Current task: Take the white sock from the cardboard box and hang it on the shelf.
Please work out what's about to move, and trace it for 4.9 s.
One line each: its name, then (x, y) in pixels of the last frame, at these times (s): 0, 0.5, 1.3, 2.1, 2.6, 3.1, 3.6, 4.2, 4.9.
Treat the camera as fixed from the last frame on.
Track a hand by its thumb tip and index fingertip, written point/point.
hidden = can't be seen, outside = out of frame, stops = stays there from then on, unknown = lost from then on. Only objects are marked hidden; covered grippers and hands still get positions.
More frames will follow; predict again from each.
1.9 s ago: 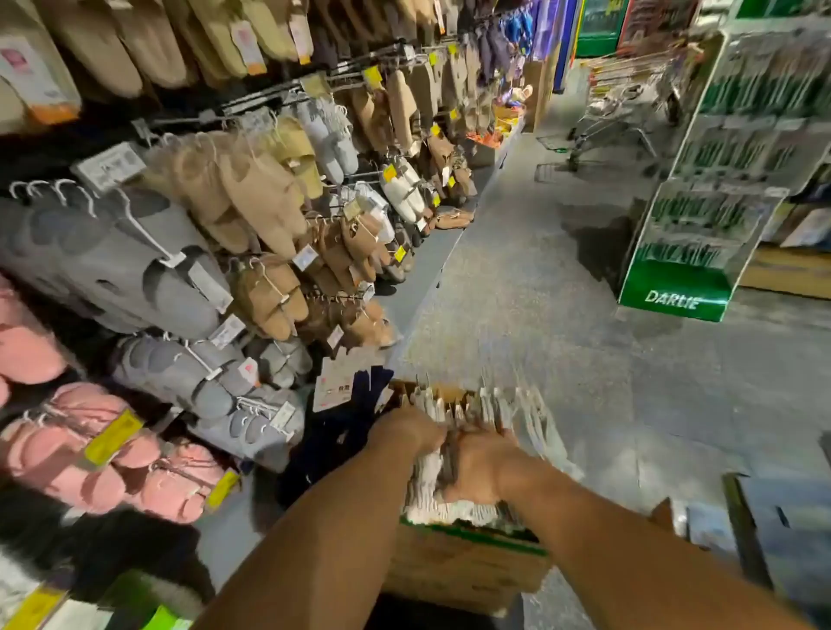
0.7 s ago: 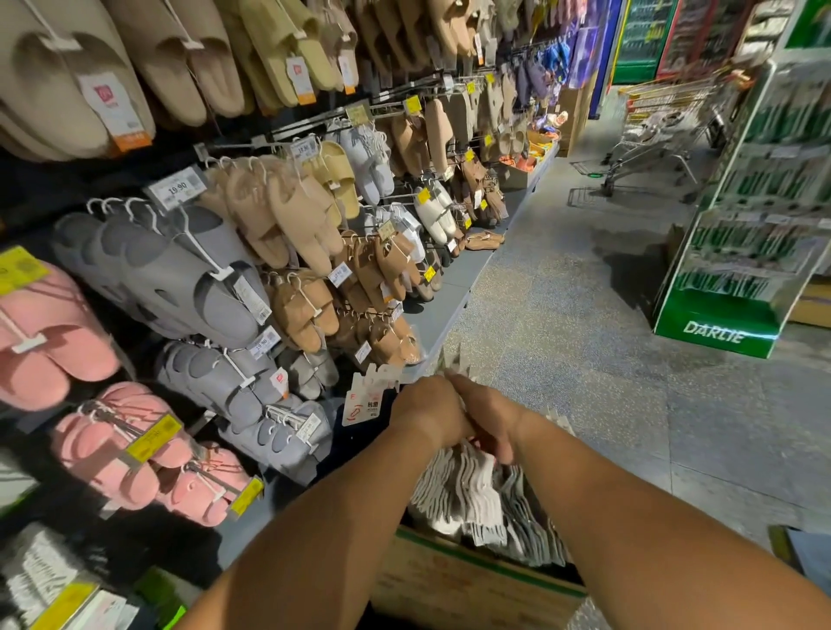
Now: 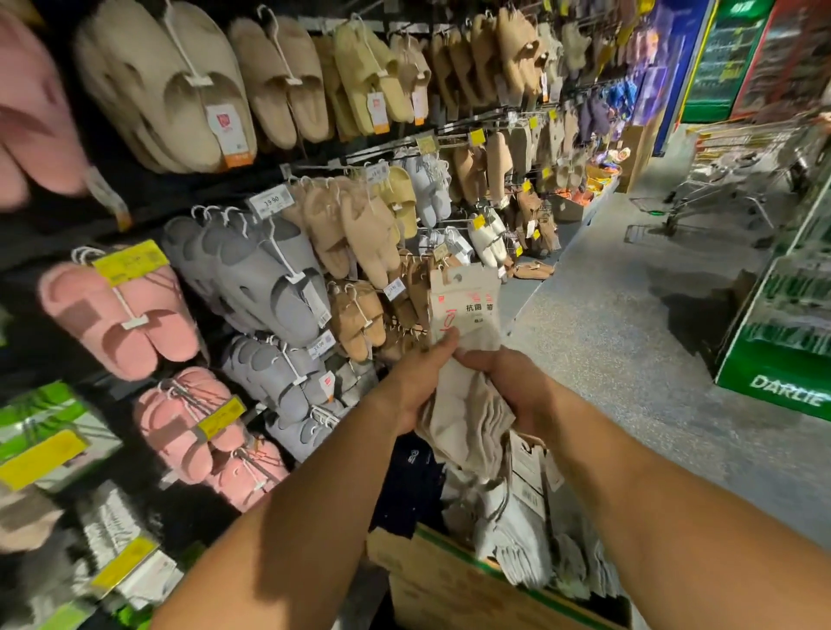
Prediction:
bunch of white socks: (465, 383) (111, 436) hidden hidden hidden hidden hidden hidden hidden
left hand: (462, 336)/(474, 352) (55, 371)/(71, 371) unknown
right hand: (458, 355)/(442, 353) (86, 386)/(110, 361) unknown

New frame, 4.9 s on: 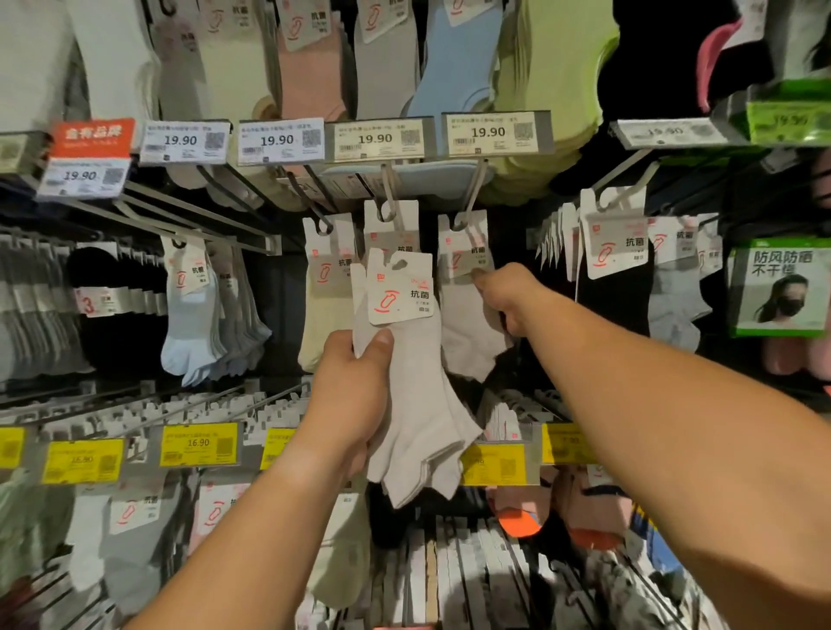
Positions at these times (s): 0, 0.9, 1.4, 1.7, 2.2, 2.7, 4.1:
bunch of white socks: (409, 377) (411, 348) (412, 345) (451, 327) (489, 300) (485, 300) hidden
left hand: (383, 328)/(384, 329) (369, 288)/(381, 288) (370, 281)/(384, 286) (414, 259)/(418, 263) (456, 238)/(462, 256) (450, 232)/(454, 249) unknown
right hand: (472, 271)/(478, 285) (495, 230)/(480, 226) (474, 258)/(477, 264) (481, 239)/(465, 283) (515, 220)/(505, 253) (496, 220)/(486, 253) unknown

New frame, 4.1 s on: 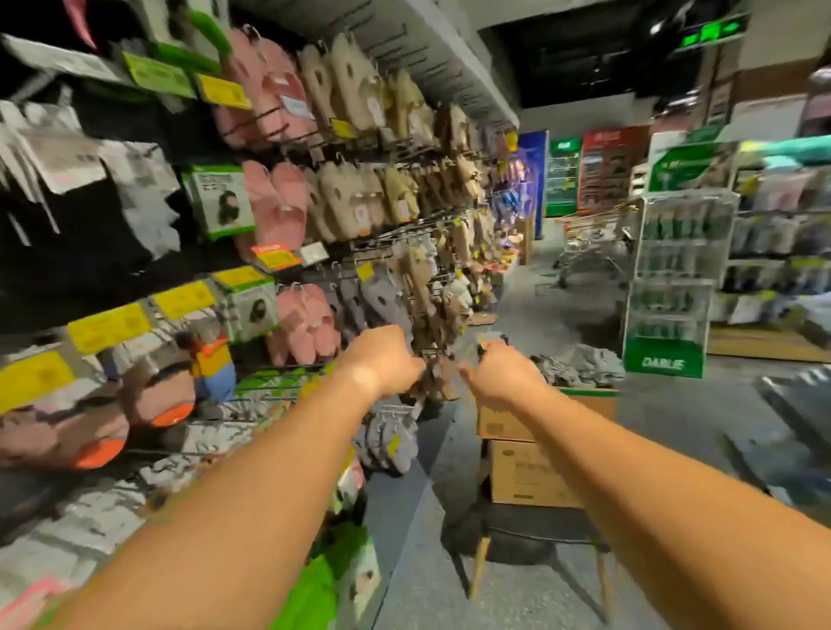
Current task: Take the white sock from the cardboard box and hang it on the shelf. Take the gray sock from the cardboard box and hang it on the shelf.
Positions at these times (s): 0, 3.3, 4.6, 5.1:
bunch of gray socks: hidden (548, 327) (520, 329) (522, 329)
left hand: (417, 356)/(396, 349) (549, 319)/(554, 324) (518, 315)/(516, 322) (522, 318)/(522, 320)
right hand: (443, 356)/(474, 358) (552, 322)/(550, 317) unknown

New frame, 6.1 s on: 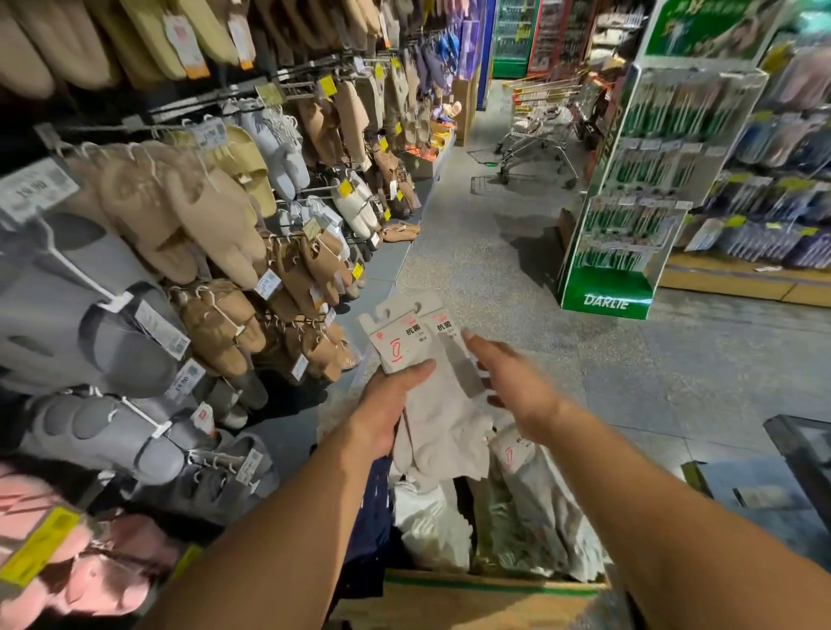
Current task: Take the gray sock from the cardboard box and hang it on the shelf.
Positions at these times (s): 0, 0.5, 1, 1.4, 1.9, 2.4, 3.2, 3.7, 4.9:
bunch of white socks: (435, 396) (158, 483) hidden hidden hidden hidden hidden hidden hidden
left hand: (433, 366)/(436, 353) (161, 411)/(170, 402) unknown
right hand: (462, 324)/(466, 347) (187, 419)/(188, 419) unknown

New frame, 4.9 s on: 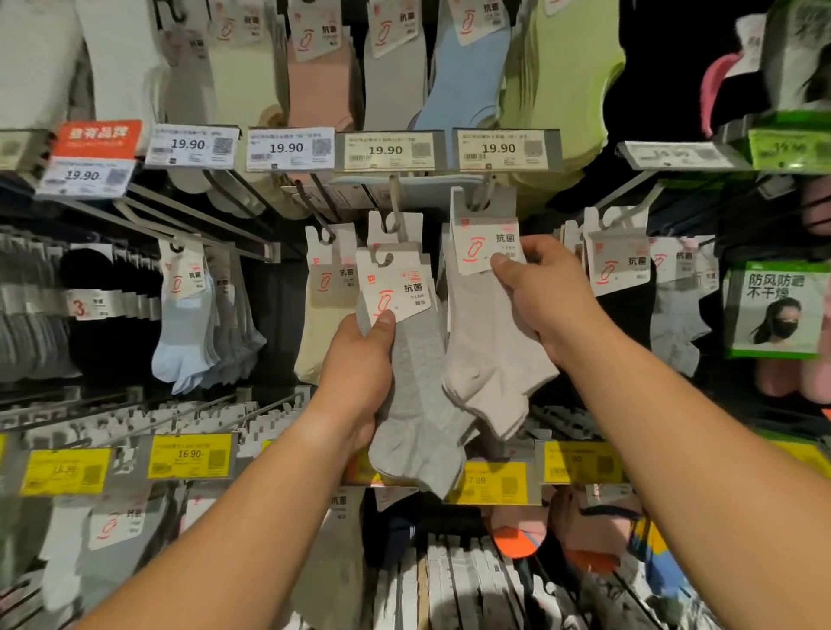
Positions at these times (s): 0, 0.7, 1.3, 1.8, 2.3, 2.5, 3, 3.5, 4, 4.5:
bunch of gray socks: (409, 377) (411, 376) (414, 366) (410, 364) (490, 314) (489, 299) (496, 307) (471, 318) (465, 297) hidden
bunch of white socks: (491, 318) (476, 250) hidden hidden hidden hidden hidden hidden hidden hidden
gray ankle socks: hidden (449, 376) (495, 312) (474, 314) hidden hidden hidden hidden hidden hidden
left hand: (386, 309)/(391, 307) (425, 313)/(414, 306) (391, 310)/(394, 310) (385, 307)/(390, 308) (470, 257)/(479, 272) (471, 234)/(477, 258) (484, 233)/(472, 271) (468, 327)/(437, 318) (524, 371)/(507, 360) unknown
right hand: (491, 253)/(499, 241) (442, 299)/(444, 303) (509, 222)/(490, 243) (482, 259)/(501, 270) (511, 252)/(503, 259) (501, 228)/(494, 241) (505, 236)/(491, 253) (479, 301)/(498, 318) (533, 386)/(570, 380) unknown

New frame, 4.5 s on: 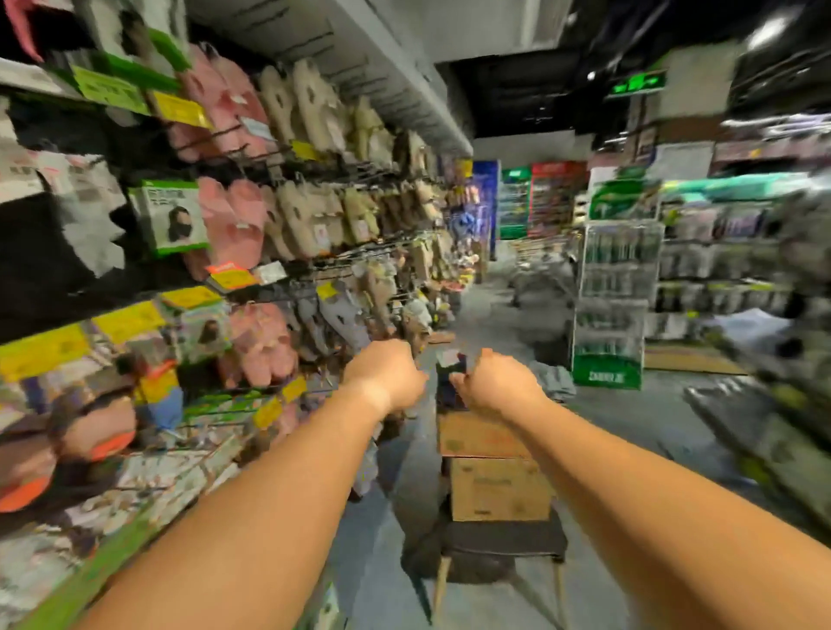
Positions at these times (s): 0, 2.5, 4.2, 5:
bunch of gray socks: hidden (539, 378) (275, 432) outside
left hand: (423, 368)/(399, 369) (521, 369)/(530, 366) (268, 405)/(232, 412) outside
right hand: (450, 375)/(469, 373) (539, 378)/(552, 377) (276, 384)/(235, 413) outside

